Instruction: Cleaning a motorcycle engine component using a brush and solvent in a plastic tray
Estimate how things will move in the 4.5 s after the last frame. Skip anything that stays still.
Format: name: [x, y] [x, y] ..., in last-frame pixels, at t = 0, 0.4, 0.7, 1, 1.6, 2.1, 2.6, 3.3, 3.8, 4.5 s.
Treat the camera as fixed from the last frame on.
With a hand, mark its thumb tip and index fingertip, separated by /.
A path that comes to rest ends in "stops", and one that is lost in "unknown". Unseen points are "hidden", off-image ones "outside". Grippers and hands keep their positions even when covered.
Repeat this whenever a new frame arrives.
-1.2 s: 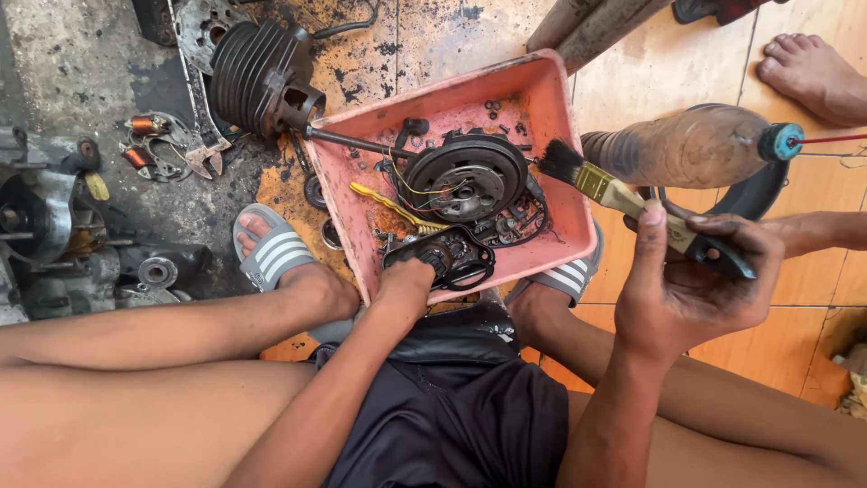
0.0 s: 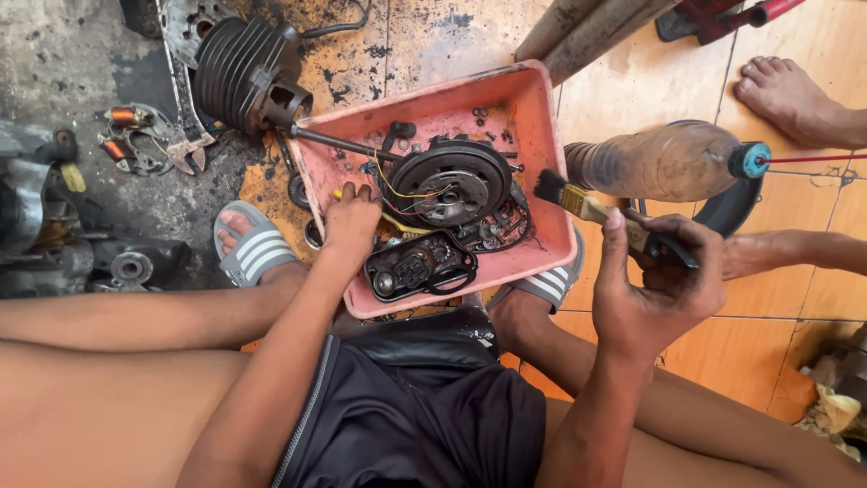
paintbrush with black-tipped wooden handle: [612, 220] [609, 225] [600, 220] [598, 218] [588, 215] [570, 217] [565, 222] [555, 231] [552, 228] [548, 225]
black oblong engine cover: [417, 266] [417, 266] [422, 266] [407, 255] [340, 193] [356, 194] [355, 201] [347, 195] stops
small dark rounded engine component: hidden hidden hidden hidden [392, 255] [392, 255] [392, 255] hidden hidden [423, 247]
left hand: [353, 229]/[371, 209] [370, 241]/[372, 222] [392, 265]/[392, 258] [382, 241]/[385, 240] [312, 224]/[312, 219] [337, 232]/[324, 209] [325, 233]/[325, 218] [417, 264]/[418, 260] [424, 278]/[416, 271] [433, 277]/[424, 238]
right hand: [619, 211]/[655, 227] [604, 212]/[634, 224] [596, 211]/[621, 219] [595, 211]/[619, 219] [586, 205]/[614, 218] [568, 210]/[593, 215] [559, 215]/[585, 219] [541, 222]/[564, 222] stops

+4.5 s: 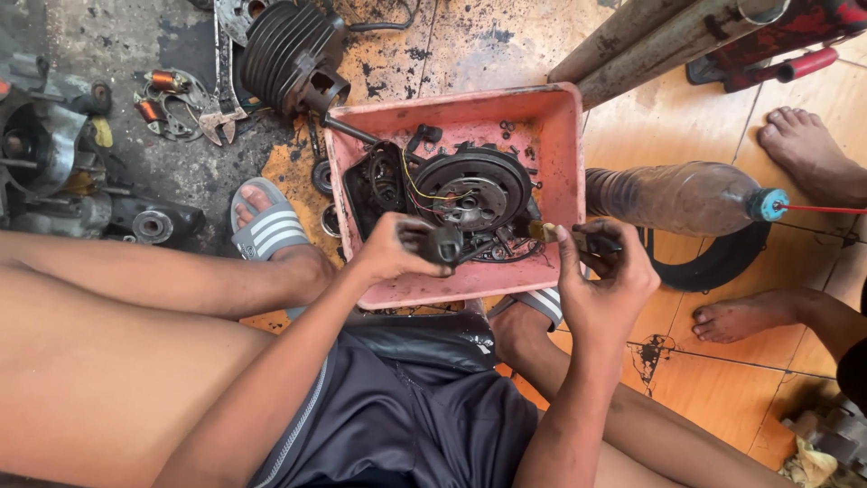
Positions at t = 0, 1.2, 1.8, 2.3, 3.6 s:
paintbrush with black-tipped wooden handle: [569, 237] [508, 232] [492, 238] [475, 262] [476, 256]
small dark rounded engine component: [439, 245] [404, 246] [410, 245] [400, 230] [384, 214]
left hand: [444, 276]/[440, 237] [391, 208]/[406, 210] [393, 202]/[407, 206] [370, 175]/[395, 180] [332, 160]/[366, 163]
right hand: [561, 230]/[585, 231] [521, 231]/[555, 232] [495, 239]/[536, 245] [472, 260]/[503, 276] [487, 259]/[520, 271]

